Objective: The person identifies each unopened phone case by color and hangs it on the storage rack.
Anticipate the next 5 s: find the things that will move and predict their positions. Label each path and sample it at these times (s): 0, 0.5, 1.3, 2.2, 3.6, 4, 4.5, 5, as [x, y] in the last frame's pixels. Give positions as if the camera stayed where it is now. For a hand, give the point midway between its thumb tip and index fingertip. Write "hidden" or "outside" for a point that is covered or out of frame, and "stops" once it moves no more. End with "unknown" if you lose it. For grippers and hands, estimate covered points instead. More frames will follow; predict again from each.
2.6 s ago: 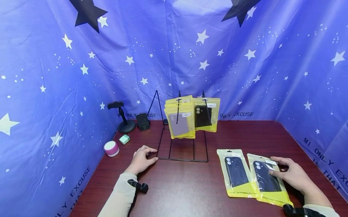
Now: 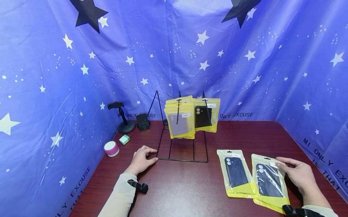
black phone case in yellow pouch: [270, 181] [273, 179] [277, 168] [266, 158] [236, 151] [224, 148] [213, 144] [210, 141]
right hand: [280, 162] [286, 158] [299, 148] [289, 141] [256, 134] [242, 132] [229, 129] [226, 127]

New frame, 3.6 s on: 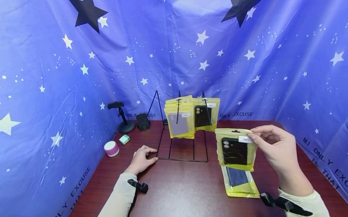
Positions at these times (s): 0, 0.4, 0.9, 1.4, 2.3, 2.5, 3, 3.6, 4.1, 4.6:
black phone case in yellow pouch: [236, 151] [223, 148] [213, 143] [210, 141] [207, 128] [207, 125] [205, 119] [201, 118] [202, 118] [205, 118]
right hand: [256, 134] [242, 132] [229, 129] [226, 126] [222, 113] [221, 110] [220, 105] [220, 104] [221, 105] [224, 106]

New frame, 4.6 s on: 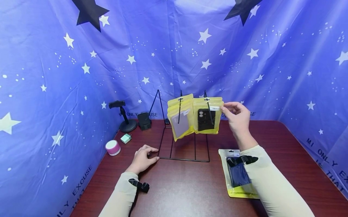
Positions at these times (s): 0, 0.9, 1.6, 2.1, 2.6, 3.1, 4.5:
right hand: [226, 106] [238, 116] [246, 132] [246, 141] [244, 150] [245, 153] [247, 155]

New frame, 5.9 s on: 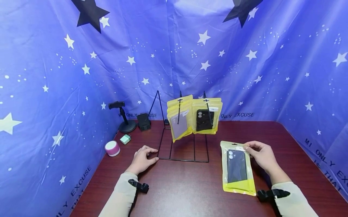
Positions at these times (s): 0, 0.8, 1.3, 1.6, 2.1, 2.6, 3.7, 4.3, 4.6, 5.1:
black phone case in yellow pouch: [237, 167] [244, 136] [248, 135] [246, 138] [239, 143] [226, 147] [212, 144] [210, 137] [209, 133] [207, 126]
right hand: [248, 146] [264, 125] [272, 120] [270, 121] [264, 125] [247, 129] [229, 127] [226, 121] [224, 117] [223, 110]

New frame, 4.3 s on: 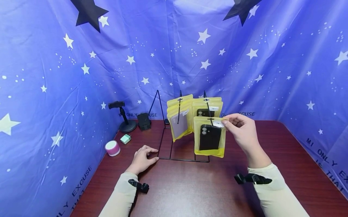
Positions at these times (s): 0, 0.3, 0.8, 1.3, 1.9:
black phone case in yellow pouch: [210, 137] [209, 133] [208, 126] stops
right hand: [226, 120] [225, 117] [223, 110] stops

